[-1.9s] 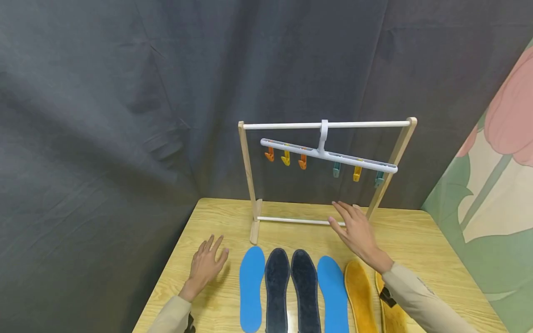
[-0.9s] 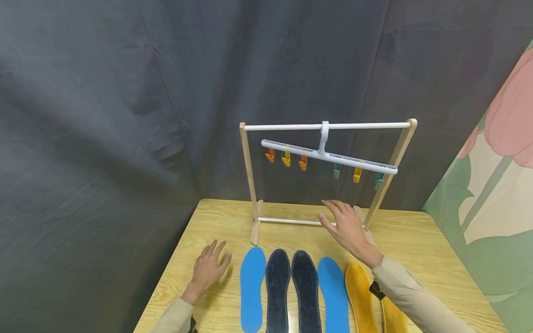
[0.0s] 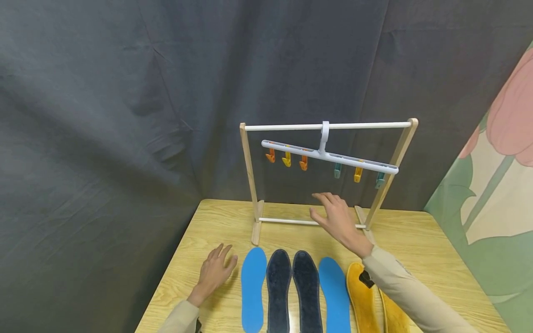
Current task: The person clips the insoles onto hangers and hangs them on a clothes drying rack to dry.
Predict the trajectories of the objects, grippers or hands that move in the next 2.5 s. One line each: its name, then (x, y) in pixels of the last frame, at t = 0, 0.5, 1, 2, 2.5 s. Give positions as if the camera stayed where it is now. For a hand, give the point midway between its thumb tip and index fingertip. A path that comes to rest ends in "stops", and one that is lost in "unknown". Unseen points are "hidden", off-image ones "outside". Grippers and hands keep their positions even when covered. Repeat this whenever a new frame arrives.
right hand: (318, 202) (314, 198) (306, 194) (293, 175) (288, 167)

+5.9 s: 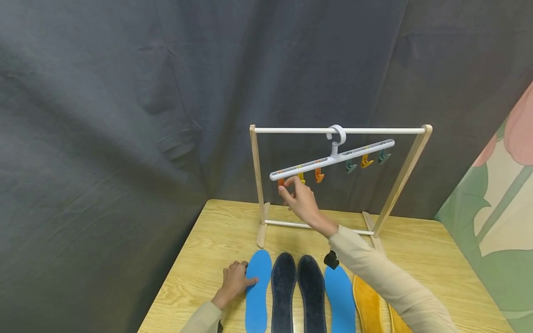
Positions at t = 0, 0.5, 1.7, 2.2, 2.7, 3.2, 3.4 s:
blue insole: (257, 291) (257, 290) (256, 290) (252, 285) (252, 281) (256, 275) (257, 274)
left hand: (260, 272) (260, 272) (258, 267) (253, 260) (255, 253) (258, 249) (259, 248)

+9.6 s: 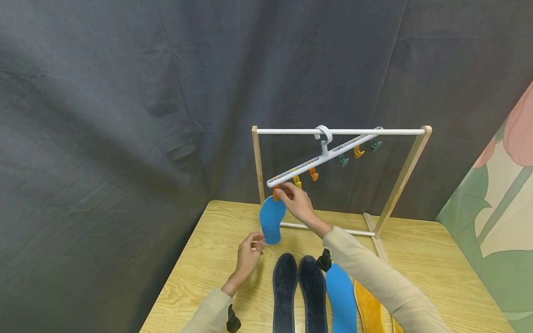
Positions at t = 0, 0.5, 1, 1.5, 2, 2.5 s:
blue insole: (272, 220) (268, 209) stops
left hand: (269, 238) (273, 242) (274, 245) (274, 249) (273, 254) (274, 254)
right hand: (283, 188) (287, 187) (298, 189) (296, 180) stops

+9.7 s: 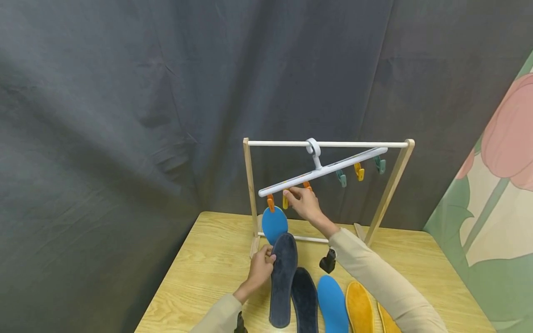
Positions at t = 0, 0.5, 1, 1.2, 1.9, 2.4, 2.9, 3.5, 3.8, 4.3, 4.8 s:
dark navy insole: (282, 279) (285, 267) (286, 258) (287, 256) (286, 250) (288, 248) (288, 247) (291, 245) (293, 243) (291, 237) (288, 232)
left hand: (281, 251) (282, 244) (282, 235) (282, 233) (281, 228) (283, 226) (282, 224) (284, 224) (284, 225) (283, 236) (286, 253)

